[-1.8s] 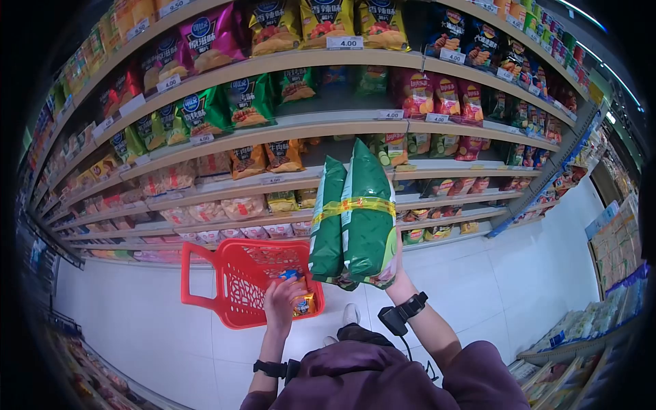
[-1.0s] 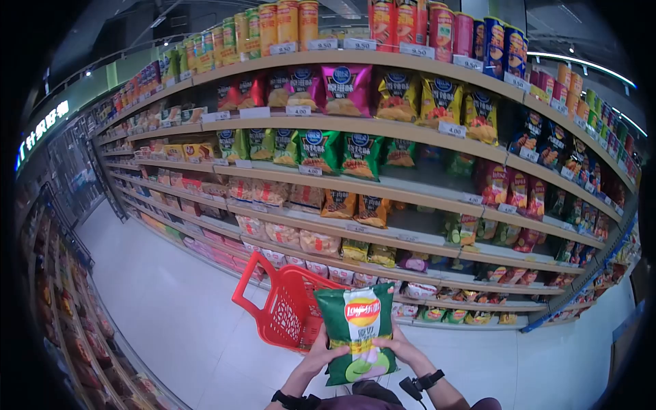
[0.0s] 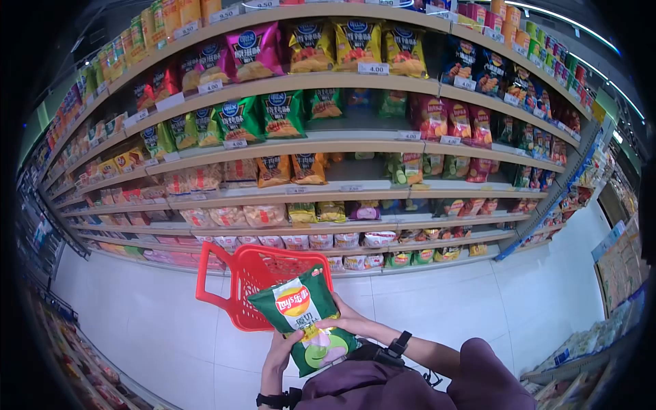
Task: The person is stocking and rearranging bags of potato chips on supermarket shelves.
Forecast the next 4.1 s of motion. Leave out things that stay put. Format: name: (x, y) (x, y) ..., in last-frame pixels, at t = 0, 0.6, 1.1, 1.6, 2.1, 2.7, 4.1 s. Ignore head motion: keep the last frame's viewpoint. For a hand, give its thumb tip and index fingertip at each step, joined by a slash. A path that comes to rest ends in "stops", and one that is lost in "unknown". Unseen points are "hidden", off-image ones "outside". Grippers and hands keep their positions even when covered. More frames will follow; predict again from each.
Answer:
taped twin pack of green Lay's chips: (304, 321) (330, 324) (344, 325) (350, 322) (358, 314) (351, 315) (369, 284)
left hand: (302, 332)/(292, 314) (322, 328)/(320, 317) (335, 326)/(331, 318) (339, 319)/(340, 314) (350, 313)/(348, 307) (341, 311)/(339, 306) (321, 298)/(337, 297)

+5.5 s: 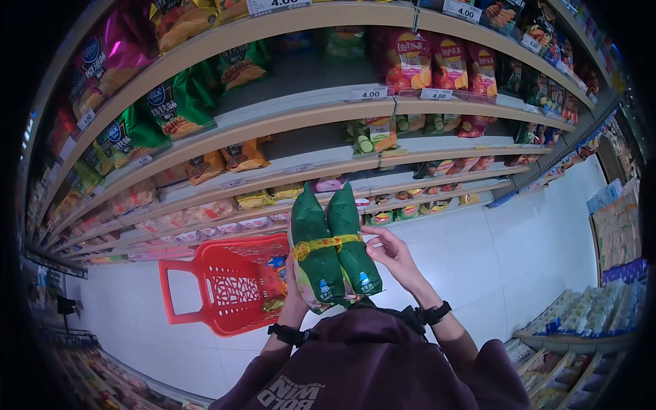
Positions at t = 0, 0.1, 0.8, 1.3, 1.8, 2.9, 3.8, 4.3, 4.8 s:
taped twin pack of green Lay's chips: (330, 247) (333, 242) (362, 224) (378, 222) (399, 208) (400, 211) (401, 218) (398, 216) (389, 229)
left hand: (289, 252)/(312, 245) (292, 249)/(314, 242) (312, 230)/(339, 225) (337, 220)/(354, 222) (389, 209)/(371, 197) (375, 204)/(371, 204) (379, 211)/(374, 214) (374, 210)/(372, 213) (372, 225)/(364, 221)
right hand: (367, 251)/(363, 229) (374, 245)/(369, 223) (399, 230)/(396, 210) (410, 222)/(409, 206) (421, 221)/(423, 194) (430, 204)/(420, 207) (428, 212)/(417, 214) (425, 211)/(413, 213) (417, 225)/(404, 224)

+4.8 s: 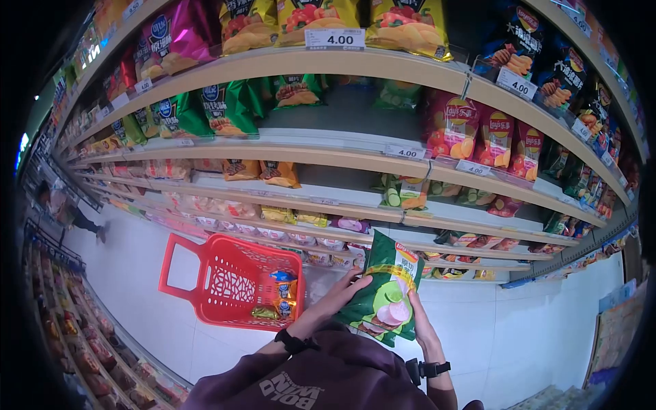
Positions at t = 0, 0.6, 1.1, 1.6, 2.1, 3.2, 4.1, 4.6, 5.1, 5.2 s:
taped twin pack of green Lay's chips: (385, 287) (312, 294) (266, 318) (269, 323) (267, 325) (248, 320) (264, 336) (304, 315) (352, 280) (354, 278)
left hand: (368, 279)/(364, 272) (282, 285)/(292, 282) (239, 307)/(251, 303) (239, 310)/(254, 306) (239, 311)/(255, 307) (234, 322)/(247, 304) (252, 340)/(267, 322) (295, 318)/(302, 304) (345, 280)/(345, 273) (348, 278)/(347, 270)
right hand: (413, 292)/(403, 286) (338, 301)/(336, 295) (286, 328)/(291, 319) (288, 335)/(294, 325) (287, 338)/(293, 328) (253, 338)/(284, 318) (258, 344)/(303, 328) (304, 319)/(337, 306) (366, 277)/(383, 265) (367, 281)/(384, 261)

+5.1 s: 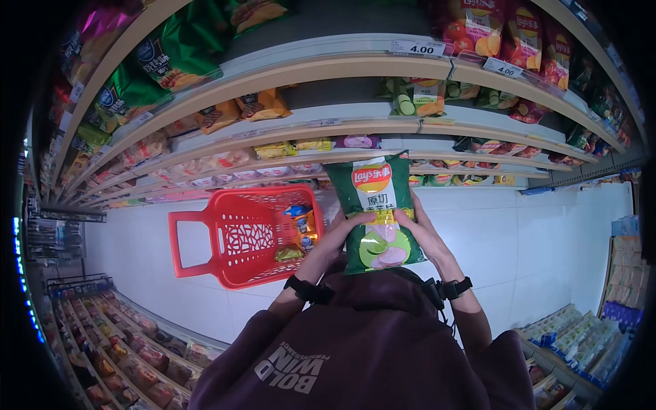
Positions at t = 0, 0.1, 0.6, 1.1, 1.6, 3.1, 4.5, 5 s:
taped twin pack of green Lay's chips: (377, 213) (379, 212) (368, 190) (353, 170) (355, 176) (345, 182) (334, 116) (328, 102)
left hand: (370, 217)/(366, 205) (373, 214)/(368, 200) (341, 171)/(356, 175) (322, 151)/(334, 157) (326, 154)/(336, 172) (316, 162)/(329, 180) (306, 126)/(305, 92) (324, 122)/(311, 94)
right hand: (395, 211)/(409, 189) (397, 216)/(411, 185) (396, 175)/(394, 166) (377, 153)/(379, 151) (378, 163)/(379, 164) (367, 169)/(367, 171) (355, 125)/(354, 102) (336, 117)/(358, 86)

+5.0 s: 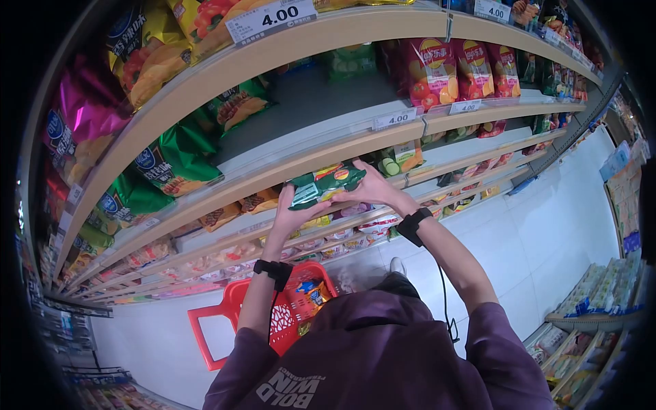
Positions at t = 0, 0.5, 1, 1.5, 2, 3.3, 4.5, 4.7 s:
left hand: (327, 205)/(307, 181) (312, 175)/(295, 166) (310, 170)/(299, 167) (304, 168)/(299, 165) (300, 169)/(300, 168) (327, 185)/(323, 184) (313, 344)/(314, 342) (314, 290)/(309, 288)
right hand: (337, 199)/(346, 164) (331, 165)/(337, 156) (330, 160)/(340, 152) (328, 172)/(344, 159) (330, 168)/(335, 157) (331, 194)/(337, 159) (436, 263)/(439, 257) (391, 222)/(394, 216)

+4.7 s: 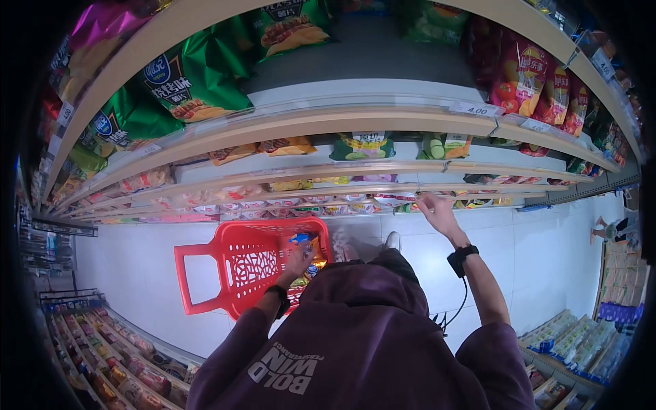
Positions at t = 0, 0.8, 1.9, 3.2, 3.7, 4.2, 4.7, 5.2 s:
left hand: (316, 251)/(309, 247) (362, 145)/(341, 123) (337, 121)/(331, 113) (302, 317)/(300, 319) (341, 233)/(342, 230) (315, 368)/(314, 368) (315, 324)/(313, 322) (278, 327)/(277, 314)
right hand: (418, 205)/(422, 200) (376, 143)/(388, 115) (382, 124)/(388, 112) (464, 302)/(463, 300) (421, 271)/(419, 266) (444, 351)/(444, 349) (422, 341)/(422, 338) (376, 315)/(377, 311)

